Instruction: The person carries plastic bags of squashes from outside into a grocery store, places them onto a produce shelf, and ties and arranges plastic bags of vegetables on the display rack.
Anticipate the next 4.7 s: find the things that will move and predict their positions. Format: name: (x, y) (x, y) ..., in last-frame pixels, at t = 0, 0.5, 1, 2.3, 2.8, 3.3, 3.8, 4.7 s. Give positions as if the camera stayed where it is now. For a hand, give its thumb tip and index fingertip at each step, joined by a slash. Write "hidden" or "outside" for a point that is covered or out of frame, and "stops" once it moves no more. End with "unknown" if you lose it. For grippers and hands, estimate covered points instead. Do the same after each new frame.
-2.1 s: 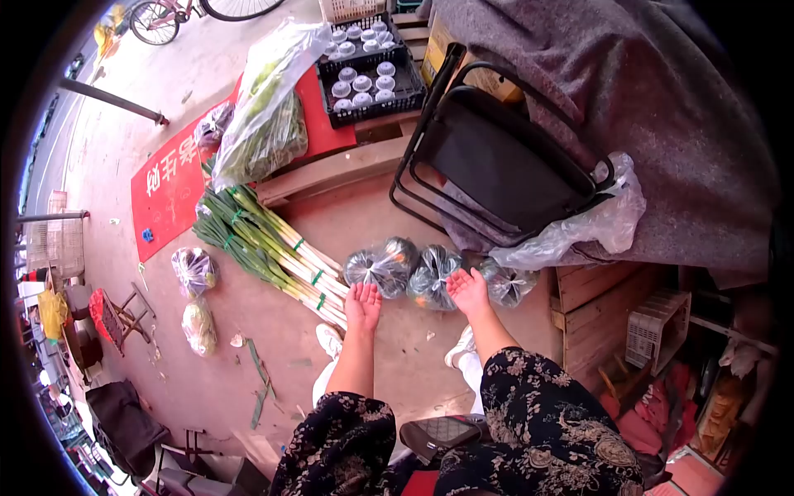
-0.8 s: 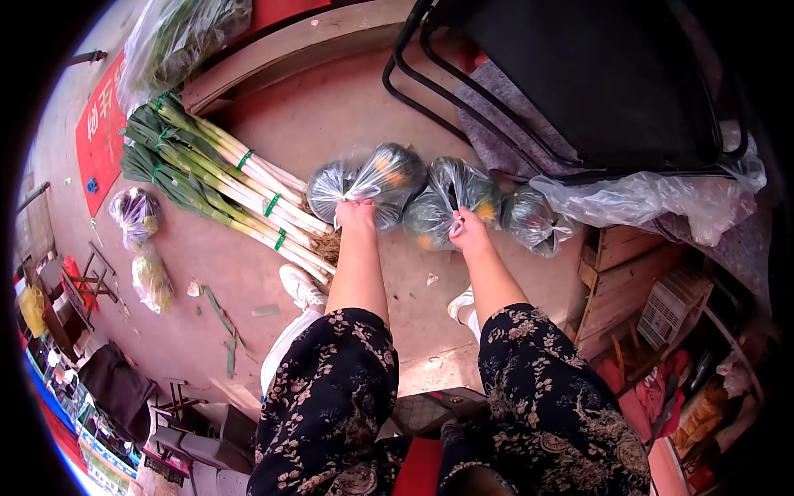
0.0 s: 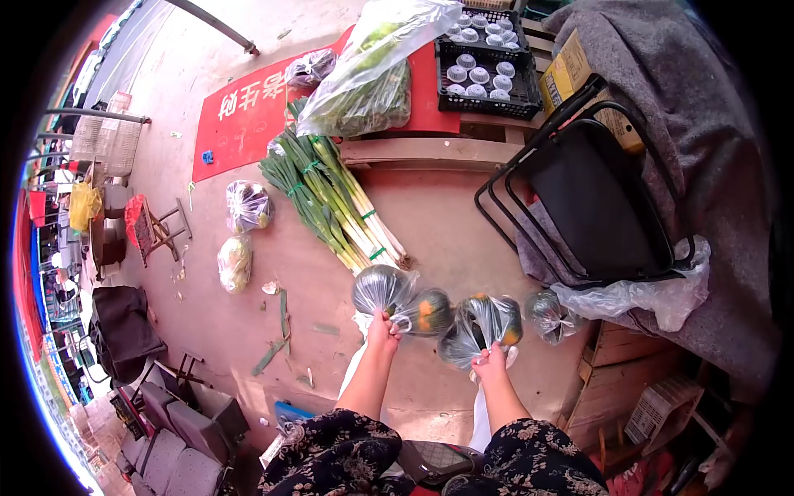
clear bag of green squashes: (399, 301) (194, 410) outside (98, 449) (58, 360) (43, 260) (52, 167) hidden
clear bag of green squashes: (481, 330) (318, 439) hidden (72, 414) (44, 330) (38, 234) (51, 140) hidden
left hand: (377, 307)/(386, 315) (190, 428)/(207, 441) outside (101, 464)/(106, 468) (59, 378)/(64, 382) (41, 274)/(43, 281) (47, 177)/(47, 180) unknown
right hand: (496, 341)/(490, 344) (383, 450)/(386, 452) unknown

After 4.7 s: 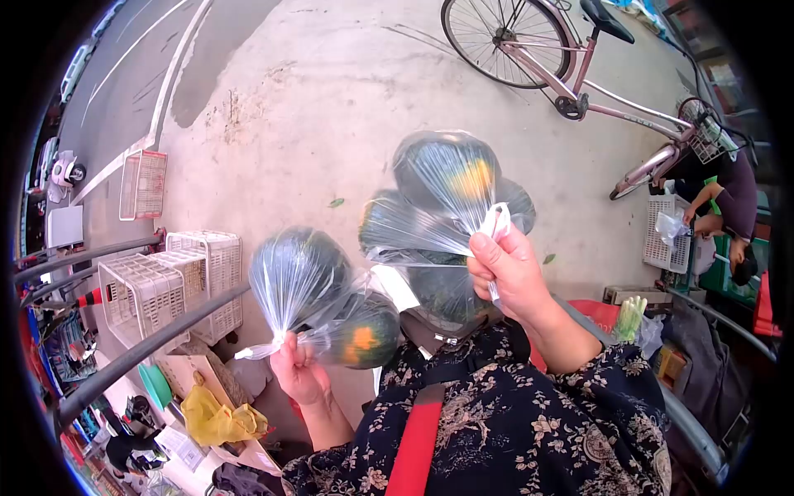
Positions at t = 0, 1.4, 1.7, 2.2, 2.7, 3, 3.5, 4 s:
clear bag of green squashes: (320, 298) outside outside hidden hidden hidden hidden hidden
clear bag of green squashes: (444, 223) outside outside hidden hidden hidden hidden hidden
left hand: (276, 342)/(290, 350) outside unknown
right hand: (478, 236)/(477, 240) outside outside unknown

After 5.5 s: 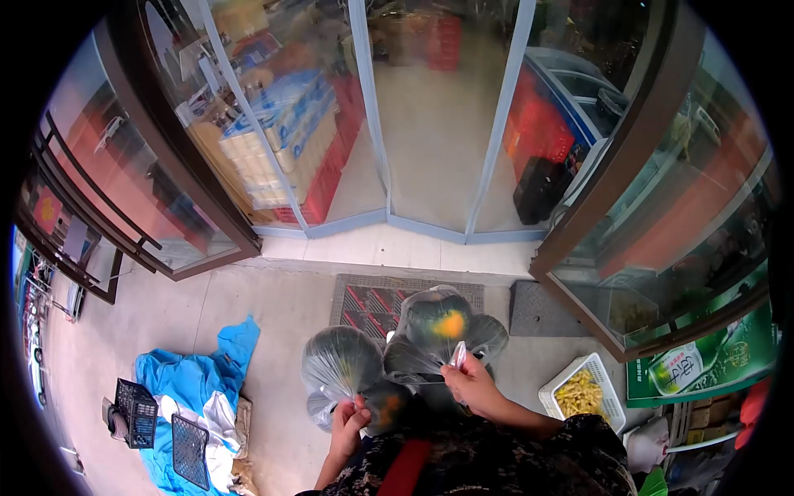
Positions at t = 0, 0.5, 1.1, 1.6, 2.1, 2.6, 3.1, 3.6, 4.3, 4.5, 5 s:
clear bag of green squashes: (349, 376) (341, 145) (377, 50) (354, 28) (355, 28) (367, 24) (371, 19) (380, 15) (372, 13) (368, 13) (349, 14)
clear bag of green squashes: (443, 342) (414, 129) (423, 50) (405, 27) (405, 23) (394, 22) (391, 13) (397, 10) (386, 9) (381, 9) (359, 12)
left hand: (368, 413)/(362, 409) (358, 164)/(353, 167) (389, 54)/(385, 58) (358, 30)/(358, 34) (360, 30)/(359, 32) (378, 25)/(376, 27) (378, 20)/(376, 21) (385, 15)/(384, 16) (375, 13)/(374, 14) (372, 14)/(371, 14) (355, 14)/(355, 15)
right hand: (444, 369)/(447, 368) (411, 138)/(414, 140) (428, 50)/(431, 51) (417, 25)/(418, 25) (412, 18)/(413, 18) (400, 21)/(402, 21) (393, 13)/(395, 14) (397, 10)/(399, 11) (386, 9)/(387, 10) (382, 9)/(383, 10) (361, 11)/(361, 12)

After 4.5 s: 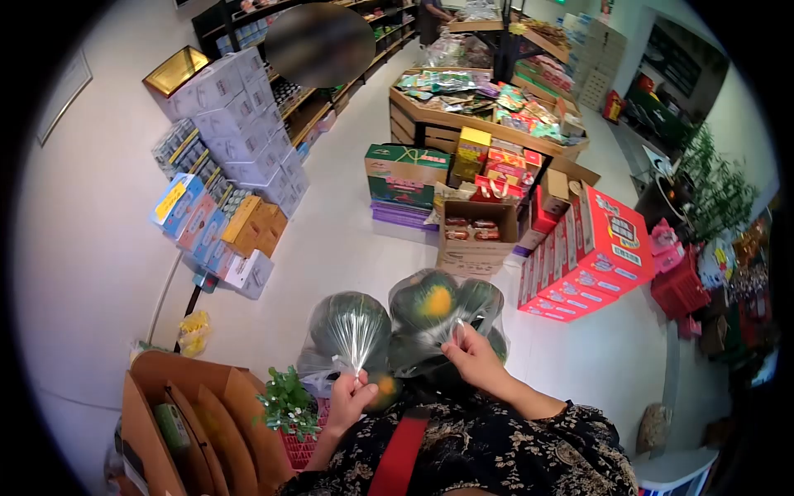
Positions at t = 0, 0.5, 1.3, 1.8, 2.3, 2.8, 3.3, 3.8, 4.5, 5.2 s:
clear bag of green squashes: (347, 343) (273, 205) (281, 90) (296, 63) (325, 45) (342, 32) (365, 22) (380, 18) (404, 12) (420, 8)
clear bag of green squashes: (444, 322) (326, 165) (318, 69) (325, 54) (348, 37) (363, 27) (381, 19) (397, 15) (417, 8) (430, 7)
left hand: (372, 387)/(366, 382) (298, 215)/(295, 222) (284, 95)/(282, 99) (296, 67)/(294, 69) (324, 48)/(322, 49) (342, 34)/(340, 35) (364, 24)/(362, 25) (380, 19)/(379, 19) (401, 12)/(400, 13) (418, 8)/(417, 8)
right hand: (446, 348)/(452, 345) (332, 174)/(337, 174) (312, 72)/(316, 74) (320, 56)/(323, 57) (344, 38)/(346, 39) (360, 27)/(362, 28) (378, 19)/(379, 20) (394, 14)/(396, 16) (414, 8)/(415, 9) (427, 6)/(429, 7)

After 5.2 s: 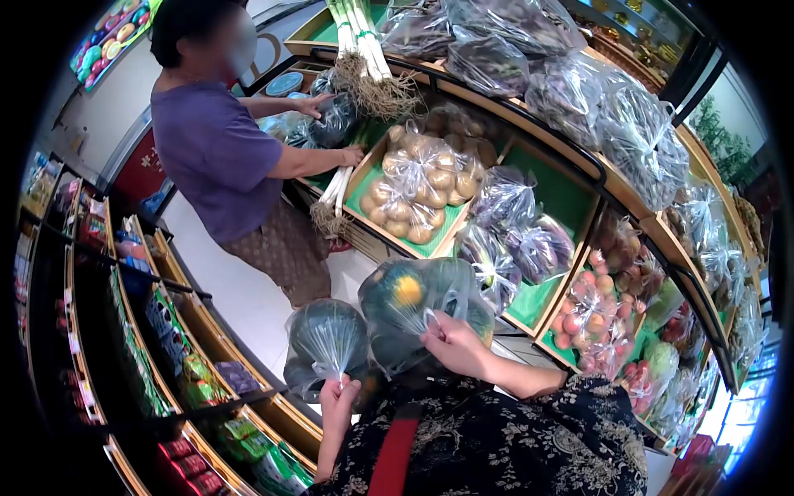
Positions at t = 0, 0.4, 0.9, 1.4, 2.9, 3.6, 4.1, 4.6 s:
clear bag of green squashes: (328, 347) (315, 289) (285, 259) (274, 248) (247, 193) (278, 142) (286, 121) (314, 103)
clear bag of green squashes: (422, 310) (412, 266) (396, 254) (375, 251) (312, 174) (329, 138) (341, 145) (339, 151)
left hand: (357, 382)/(348, 389) (339, 326)/(331, 335) (312, 300)/(303, 304) (296, 295)/(286, 297) (253, 218)/(247, 221) (269, 152)/(268, 154) (294, 142)/(292, 145) (320, 109)/(324, 108)
right hand: (427, 336)/(430, 326) (415, 284)/(426, 285) (396, 274)/(405, 274) (371, 279)/(380, 281) (322, 159)/(326, 159) (334, 119)/(337, 121) (337, 159)/(344, 158) (334, 167)/(343, 165)

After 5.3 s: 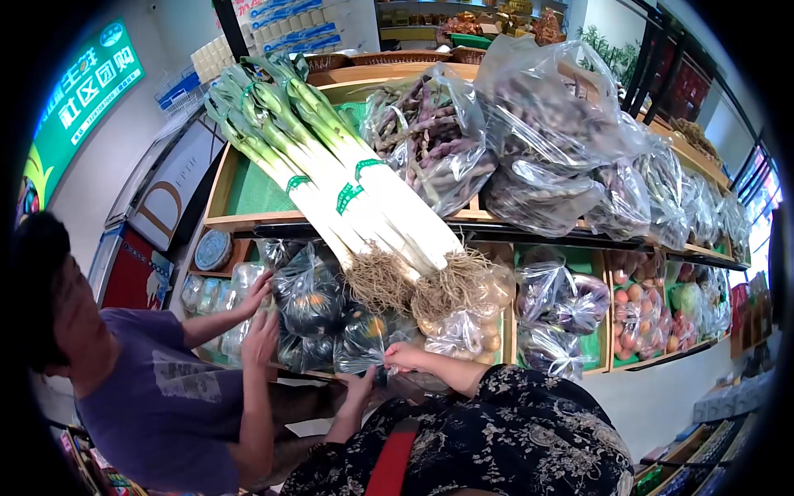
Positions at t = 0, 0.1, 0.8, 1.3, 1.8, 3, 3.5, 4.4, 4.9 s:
purple bean pod: hidden hidden hidden (427, 106) (525, 64) (431, 440) outside outside (304, 209)
left hand: (370, 366)/(336, 370) (370, 365)/(335, 372) (361, 382)/(351, 374) (370, 375)/(368, 369) (335, 355)/(336, 349) (394, 439)/(399, 434) outside outside (321, 249)/(341, 254)
right hand: (384, 362)/(385, 361) (384, 362)/(384, 361) (440, 391)/(426, 384) (436, 129)/(433, 126) (515, 77)/(519, 74) (418, 449)/(421, 439) outside outside (634, 386)/(632, 362)

